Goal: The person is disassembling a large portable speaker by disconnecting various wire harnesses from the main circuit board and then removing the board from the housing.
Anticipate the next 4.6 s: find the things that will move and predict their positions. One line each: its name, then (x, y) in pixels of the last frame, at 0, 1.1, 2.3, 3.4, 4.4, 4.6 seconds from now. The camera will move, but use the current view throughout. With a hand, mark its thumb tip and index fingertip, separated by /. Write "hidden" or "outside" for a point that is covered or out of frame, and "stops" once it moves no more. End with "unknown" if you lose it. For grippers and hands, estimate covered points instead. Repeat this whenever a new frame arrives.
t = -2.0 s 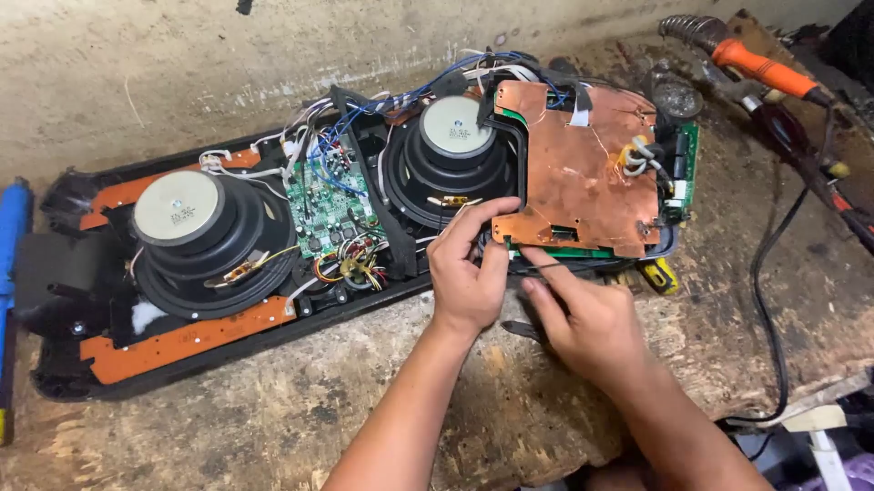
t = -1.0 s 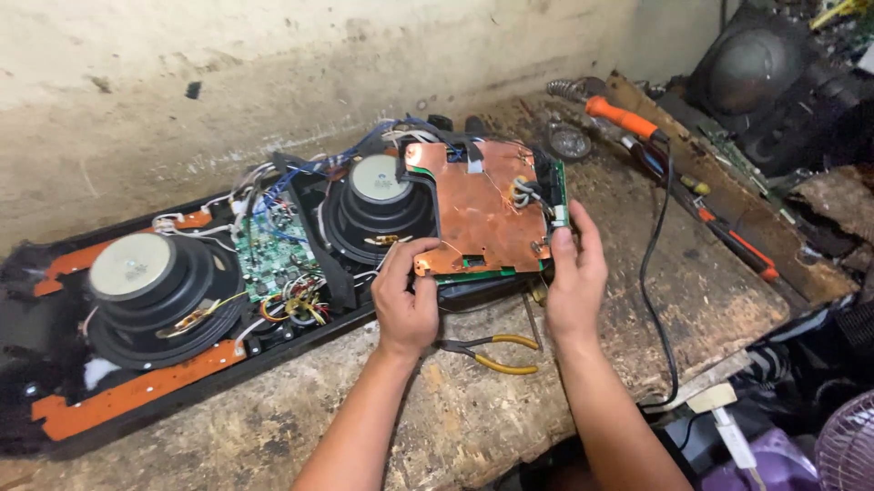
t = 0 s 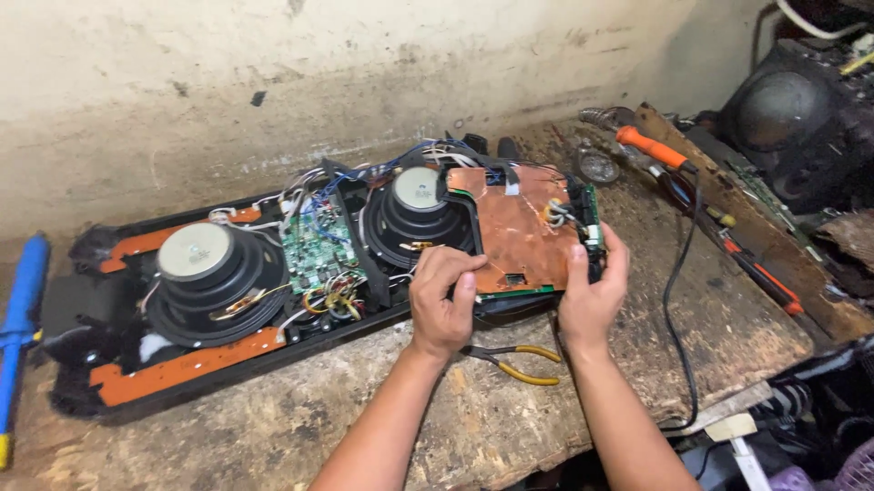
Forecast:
circuit board with copper foil shield: (513, 229) (523, 265) (529, 262) (527, 263) (530, 274) (526, 276)
blue wire with white connector: (389, 164) (389, 164) (380, 164) (364, 85) (391, 153) (391, 153)
left hand: (470, 272)/(487, 262) (495, 292)/(480, 322) (337, 236)/(323, 247) (181, 27)/(190, 43) (469, 221)/(465, 216) (472, 222)/(469, 212)
right hand: (577, 247)/(600, 225) (601, 250)/(608, 228) (590, 254)/(602, 230) (590, 253)/(601, 230) (518, 225)/(503, 202) (482, 204)/(485, 186)

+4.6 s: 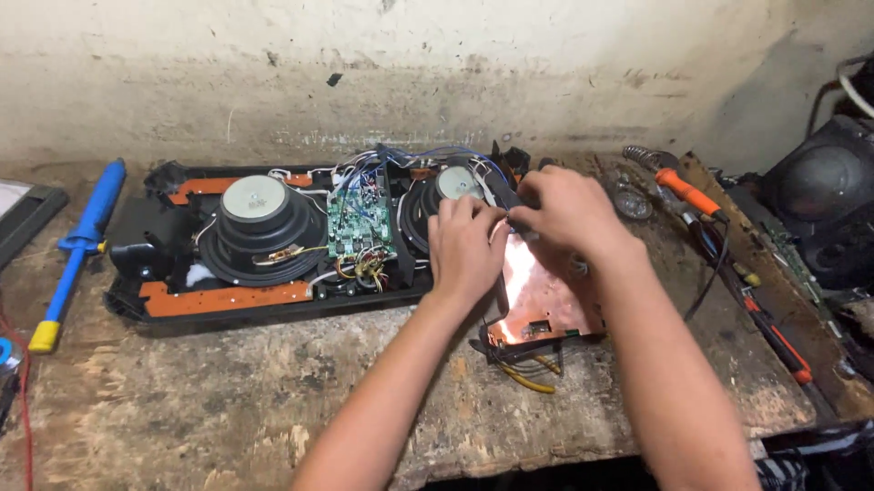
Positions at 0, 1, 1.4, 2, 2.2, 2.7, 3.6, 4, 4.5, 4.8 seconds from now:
circuit board with copper foil shield: (544, 286) (515, 280) (516, 278) (517, 272) (512, 276) (514, 276) (540, 271) stops
left hand: (503, 226)/(503, 217) (484, 230)/(482, 214) (483, 230)/(480, 212) (479, 230)/(479, 211) (476, 228)/(478, 210) (478, 230)/(480, 210) (492, 226)/(493, 211) (495, 220)/(499, 212) stops
right hand: (516, 212)/(522, 197) (476, 174)/(490, 183) (475, 160)/(485, 166) (492, 183)/(488, 183) (478, 175)/(502, 198) (476, 164)/(482, 177) (596, 195)/(593, 193) (588, 229)/(588, 228) (593, 229)/(582, 219) (590, 229)/(583, 213)

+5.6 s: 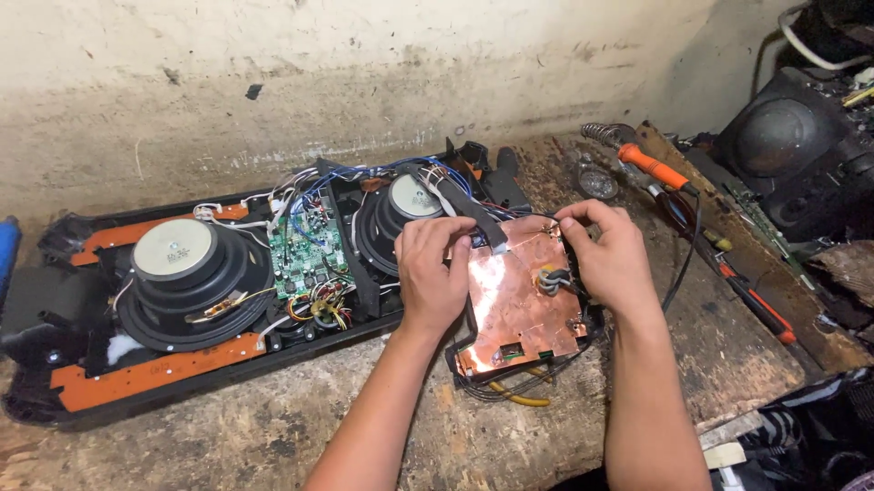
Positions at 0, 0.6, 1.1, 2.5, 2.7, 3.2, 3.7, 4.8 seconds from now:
circuit board with copper foil shield: (519, 295) (516, 294) (503, 303) (500, 303) (503, 304) (505, 304) stops
blue wire with white connector: (396, 165) (396, 165) (396, 165) (569, 131) (556, 65) (521, 125) (450, 163) (450, 163)
left hand: (464, 239)/(472, 226) (464, 238)/(469, 221) (463, 237)/(456, 214) (446, 220)/(444, 230) (449, 223)/(450, 228) (473, 245)/(465, 237) (479, 238)/(476, 234) (482, 237)/(482, 235)
right hand: (569, 225)/(561, 218) (551, 196)/(550, 182) (486, 233)/(496, 220) (575, 36)/(569, 58) (568, 54)/(564, 60) (556, 117)/(567, 88) (509, 210)/(508, 207) (495, 238)/(497, 228)

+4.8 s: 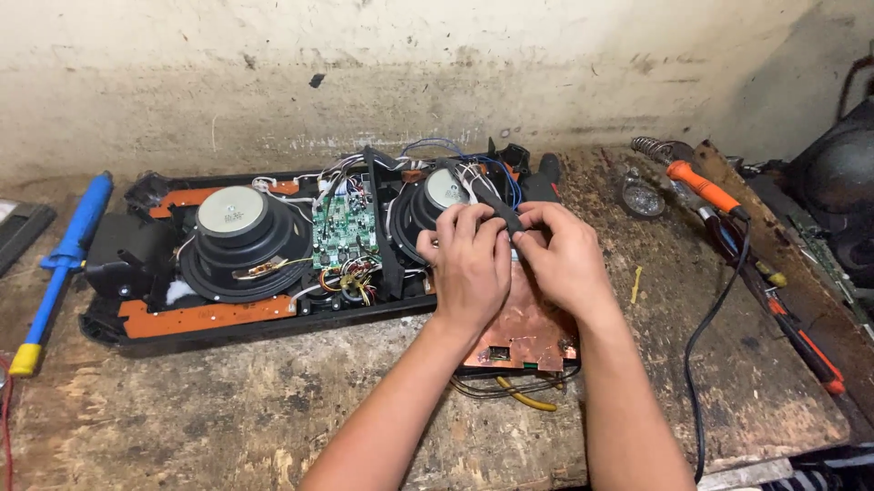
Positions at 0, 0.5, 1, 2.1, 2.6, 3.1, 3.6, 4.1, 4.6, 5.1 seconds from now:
circuit board with copper foil shield: (522, 306) (517, 305) (511, 304) (514, 306) (501, 303) (503, 301) (507, 304) (554, 335) (512, 299) (493, 302)
blue wire with white connector: (485, 158) (485, 158) (485, 158) (501, 240) (499, 225) (478, 280) (518, 275) (578, 231) (540, 321) (521, 324)
left hand: (503, 232)/(502, 230) (498, 235)/(498, 232) (499, 233)/(500, 231) (519, 254)/(508, 250) (500, 244)/(520, 227) (487, 311)/(504, 307) (482, 365)/(497, 376) (557, 305)/(548, 292) (475, 250)/(476, 224) (473, 242)/(478, 235)
right hand: (518, 236)/(521, 227) (524, 227)/(524, 226) (525, 227)/(524, 226) (525, 230)/(521, 228) (525, 226)/(523, 226) (528, 227)/(526, 227) (526, 230)/(525, 227) (616, 220)/(612, 154) (611, 212)/(590, 208) (513, 227)/(506, 223)

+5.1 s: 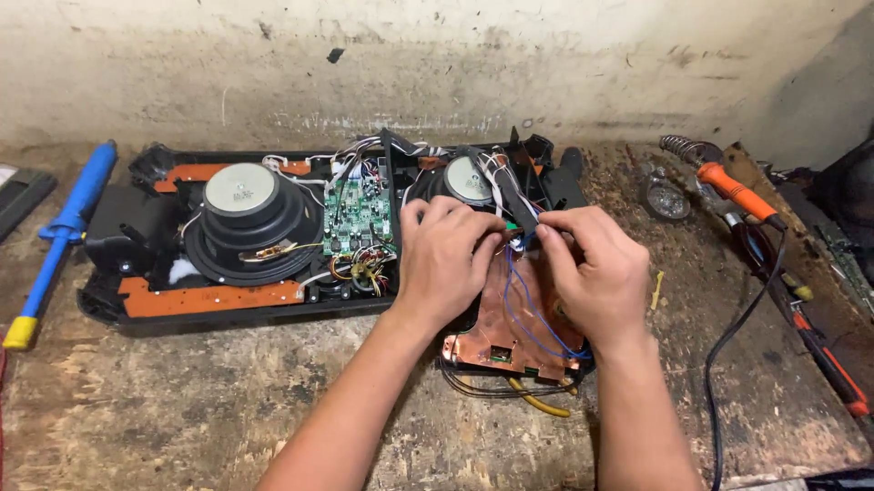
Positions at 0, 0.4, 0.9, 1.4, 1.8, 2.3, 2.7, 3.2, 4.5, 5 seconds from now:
circuit board with copper foil shield: (516, 303) (514, 299) (508, 299) (506, 301) (500, 302) (495, 304) (503, 311) (508, 311) (507, 304) (517, 306)
blue wire with white connector: (544, 327) (547, 320) (540, 322) (536, 323) (533, 322) (524, 325) (520, 321) (515, 311) (283, 112) (354, 160)
left hand: (497, 237)/(503, 230) (488, 224)/(490, 210) (474, 225)/(468, 201) (486, 251)/(482, 195) (484, 248)/(481, 200) (457, 219)/(476, 214) (479, 244)/(500, 227) (471, 216)/(480, 208) (60, 14)/outside (509, 317)/(486, 271)
right hand: (544, 224)/(538, 219) (536, 240)/(537, 233) (553, 225)/(555, 222) (539, 228)/(538, 233) (521, 244)/(519, 235) (517, 251)/(511, 252) (525, 248)/(517, 222) (536, 234)/(520, 222) (553, 245)/(543, 234) (539, 245)/(546, 244)

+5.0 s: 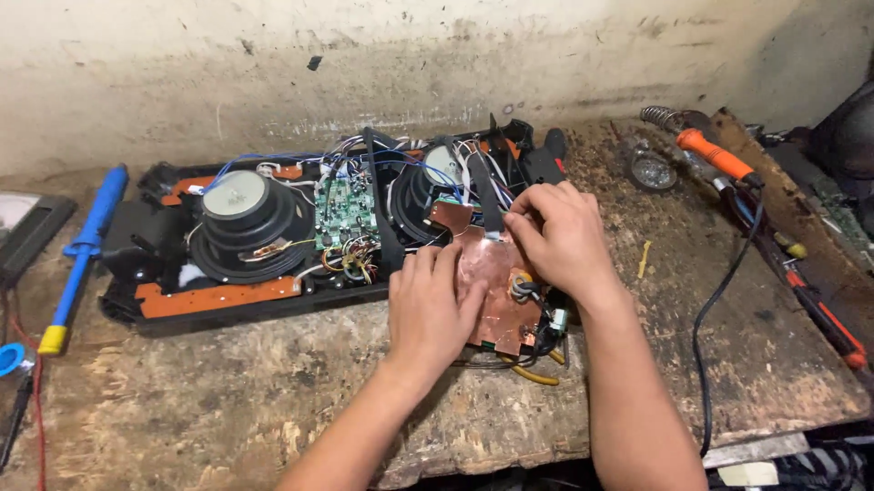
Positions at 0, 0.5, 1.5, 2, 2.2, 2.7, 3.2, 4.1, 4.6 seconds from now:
circuit board with copper foil shield: (492, 280) (488, 276) (503, 269) (499, 262) (496, 262) (497, 271) stops
left hand: (485, 290)/(460, 248) (505, 339)/(468, 257) (508, 332)/(502, 290) (506, 331)/(501, 290) (520, 340)/(504, 294) (465, 266)/(445, 236) (462, 256)/(452, 239) (455, 235)/(458, 226) (453, 228)/(450, 222)
right hand: (509, 221)/(515, 219) (519, 217)/(532, 223) (538, 274)/(552, 280) (551, 244)/(549, 256) (542, 245)/(542, 251) (536, 246)/(528, 252) (539, 246)/(529, 255) (522, 247)/(532, 238) (529, 243)/(534, 243)

